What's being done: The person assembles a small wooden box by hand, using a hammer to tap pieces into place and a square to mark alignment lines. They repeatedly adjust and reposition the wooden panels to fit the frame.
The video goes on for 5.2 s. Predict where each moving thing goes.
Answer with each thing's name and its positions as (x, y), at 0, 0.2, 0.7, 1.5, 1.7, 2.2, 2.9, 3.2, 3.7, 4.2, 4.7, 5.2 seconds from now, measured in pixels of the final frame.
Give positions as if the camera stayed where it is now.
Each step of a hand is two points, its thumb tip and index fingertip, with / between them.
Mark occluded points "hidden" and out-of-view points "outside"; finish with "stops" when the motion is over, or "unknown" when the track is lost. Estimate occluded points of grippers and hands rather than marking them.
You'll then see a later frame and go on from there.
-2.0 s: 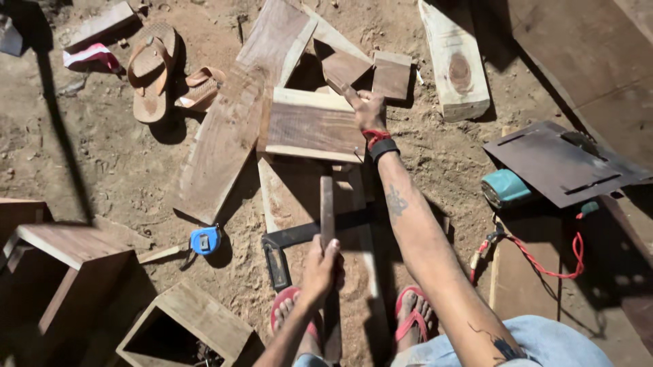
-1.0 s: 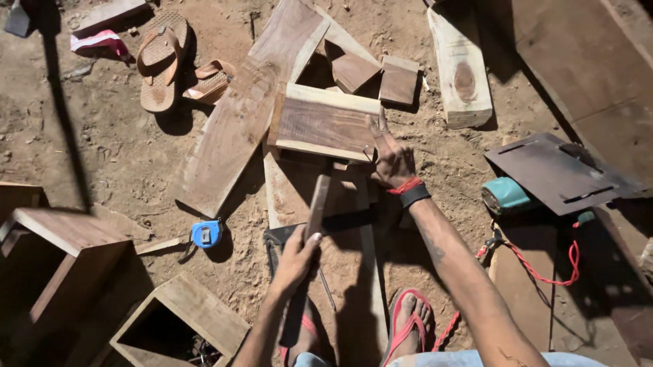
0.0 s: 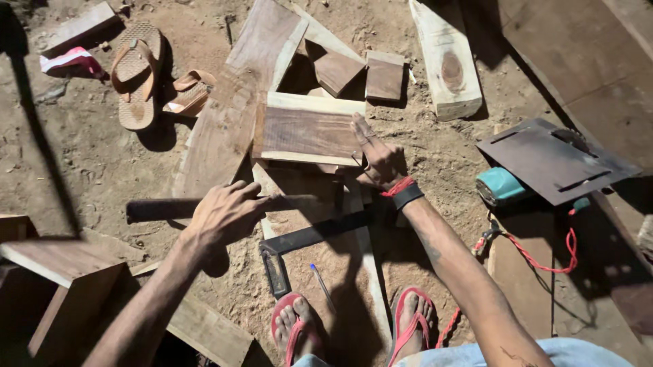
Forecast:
wooden-handled hammer: (225, 207) (220, 188) (241, 200) (223, 283) (216, 281) (216, 282) (210, 311) (213, 326) (218, 330) (212, 320) (208, 321) (183, 308)
left hand: (254, 211)/(270, 197) (251, 205)/(277, 190) (269, 206)/(280, 190) (235, 286)/(221, 266) (223, 288)/(206, 273) (226, 304)/(209, 283) (219, 316)/(204, 299) (217, 337)/(208, 318) (221, 337)/(208, 310) (225, 325)/(207, 302) (233, 337)/(222, 314) (196, 328)/(190, 303)
right hand: (353, 159)/(355, 121) (357, 155)/(352, 119) (353, 152)/(352, 117) (385, 150)/(391, 139) (396, 176)/(408, 165) (422, 151)/(434, 124) (521, 59)/(516, 45) (500, 142)/(476, 139) (486, 175)/(470, 171) (485, 185)/(473, 182) (505, 224)/(490, 214) (492, 251)/(485, 232)

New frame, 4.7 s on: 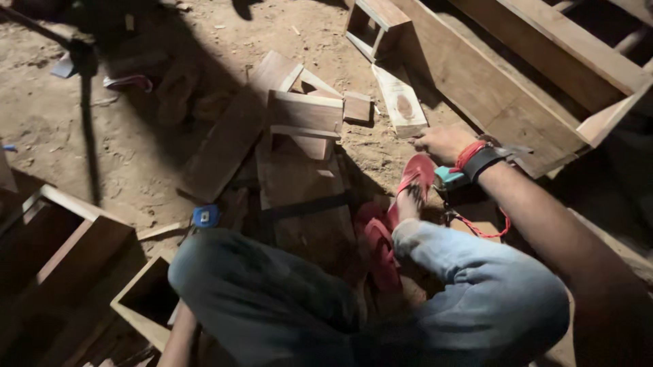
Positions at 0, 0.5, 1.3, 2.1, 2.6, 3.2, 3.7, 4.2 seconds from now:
wooden-handled hammer: (209, 255) (198, 222) (163, 218) (159, 216) (217, 184) (252, 194) (266, 207) (301, 235)
small wooden box frame: (303, 122) (303, 122) (303, 122) (303, 122) (306, 119) (304, 136) stops
left hand: (229, 270)/(220, 254) (206, 236)/(202, 225) (175, 233)/(162, 213) (173, 237)/(157, 220) (226, 212)/(227, 207) (258, 215)/(257, 218) (269, 230)/(267, 220) (305, 224)/(306, 227)
right hand: (426, 150)/(417, 148) (424, 176)/(417, 164) (360, 182)/(360, 174) (332, 146)/(329, 153) (333, 98)/(336, 108) (322, 108)/(323, 120) (319, 104)/(321, 116) (322, 103)/(326, 115)

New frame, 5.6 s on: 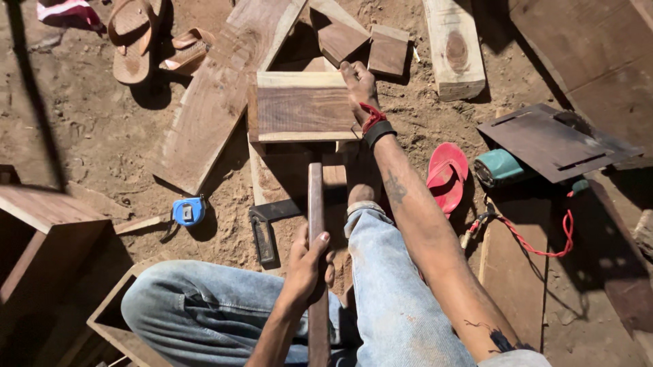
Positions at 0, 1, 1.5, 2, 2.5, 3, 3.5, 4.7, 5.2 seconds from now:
wooden-handled hammer: (317, 255) (301, 200) (285, 190) (288, 189) (286, 185) (183, 205) (159, 194) (272, 163) (172, 214)
small wooden box frame: (304, 110) (302, 107) (302, 108) (305, 103) (303, 104) (304, 102) (304, 100) (299, 92) (297, 92)
left hand: (325, 235)/(324, 234) (308, 215)/(299, 193) (286, 205)/(281, 186) (293, 205)/(282, 194) (287, 208)/(275, 176) (276, 197)/(278, 191) (239, 197)/(225, 179) (271, 208)/(267, 183) (234, 204)/(214, 185)

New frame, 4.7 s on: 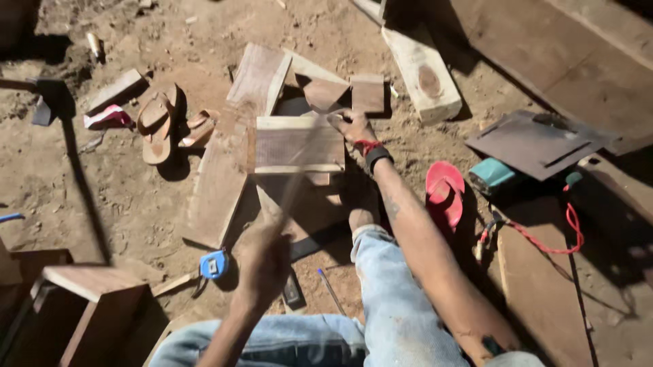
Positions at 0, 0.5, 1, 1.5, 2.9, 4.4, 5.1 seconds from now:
wooden-handled hammer: (281, 212) (197, 270) (167, 251) (173, 262) (271, 283) (282, 286) (282, 286)
small wooden box frame: (298, 146) (295, 146) (296, 146) (293, 145) (318, 118) (324, 149) (324, 149)
ballpoint pen with blue cap: (332, 292) (332, 292) (332, 292) (332, 292) (332, 292) (327, 245) (277, 206)
left hand: (284, 252)/(278, 230) (248, 253)/(230, 239) (255, 245)/(254, 240) (235, 258)/(227, 241) (300, 280)/(297, 287) (335, 249)/(326, 251) (282, 208)/(282, 205)
right hand: (328, 120)/(327, 116) (328, 118)/(329, 117) (329, 119)/(330, 118) (329, 119)/(331, 116) (350, 112)/(344, 121) (347, 243)/(347, 239) (336, 202)/(326, 200)

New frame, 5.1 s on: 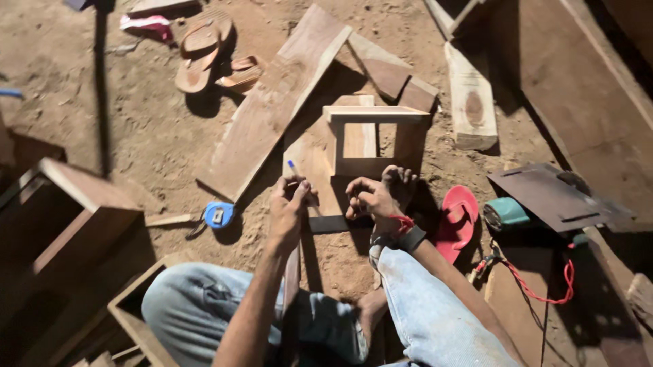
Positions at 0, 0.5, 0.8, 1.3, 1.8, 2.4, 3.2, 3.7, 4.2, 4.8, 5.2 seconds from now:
blue tape measure: (218, 214) (237, 211) (248, 210) (318, 217) (325, 191) (340, 170) (300, 120) stops
ballpoint pen with blue cap: (300, 181) (241, 210) (244, 205) (331, 219) (391, 164) (415, 144) (461, 115) (417, 108) (410, 120) (386, 121) (375, 125)
left hand: (305, 185)/(305, 182) (235, 195)/(234, 189) (254, 223)/(249, 193) (325, 237)/(314, 200) (313, 198)/(322, 185) (335, 179)/(341, 149) (304, 129)/(302, 118) (292, 129)/(301, 116) (296, 131)/(302, 115) (295, 126)/(304, 111) (285, 123)/(305, 107)
right hand: (357, 197)/(347, 191) (406, 174)/(399, 174) (366, 188)/(362, 183) (326, 211)/(315, 195) (370, 182)/(370, 182) (390, 160)/(391, 161) (447, 111)/(438, 110) (417, 111)/(441, 79) (432, 111)/(400, 102) (379, 120)/(378, 118) (353, 123)/(350, 116)

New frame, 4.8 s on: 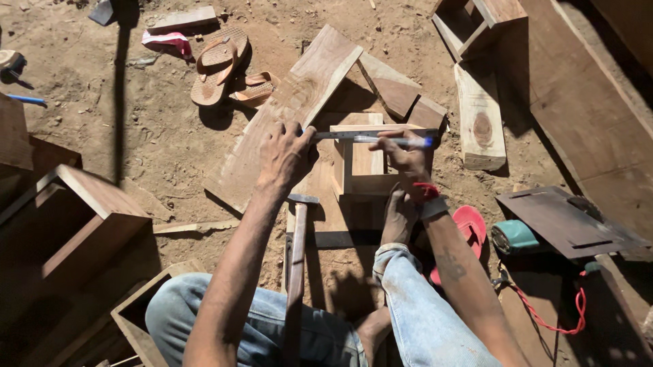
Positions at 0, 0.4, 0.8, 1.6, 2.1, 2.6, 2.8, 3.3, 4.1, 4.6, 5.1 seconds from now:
blue tape measure: (305, 137) (304, 136) (305, 135) (304, 136) (305, 137) (310, 175) (313, 191) stops
ballpoint pen with blue cap: (393, 141) (382, 144) (381, 140) (377, 144) (376, 143) (486, 172) (450, 188) (454, 187) (375, 196) stops
left hand: (302, 142)/(311, 128) (293, 139)/(313, 124) (295, 142)/(314, 126) (295, 141)/(315, 122) (298, 141)/(314, 123) (323, 179)/(316, 169) (324, 197)/(317, 188) (324, 199)/(315, 186) stops
right hand: (386, 139)/(385, 137) (360, 141)/(357, 134) (356, 140)/(356, 135) (354, 143)/(354, 136) (353, 144)/(352, 139) (471, 140)/(468, 142) (445, 156)/(440, 154) (449, 157)/(439, 157) (354, 193)/(355, 187) stops

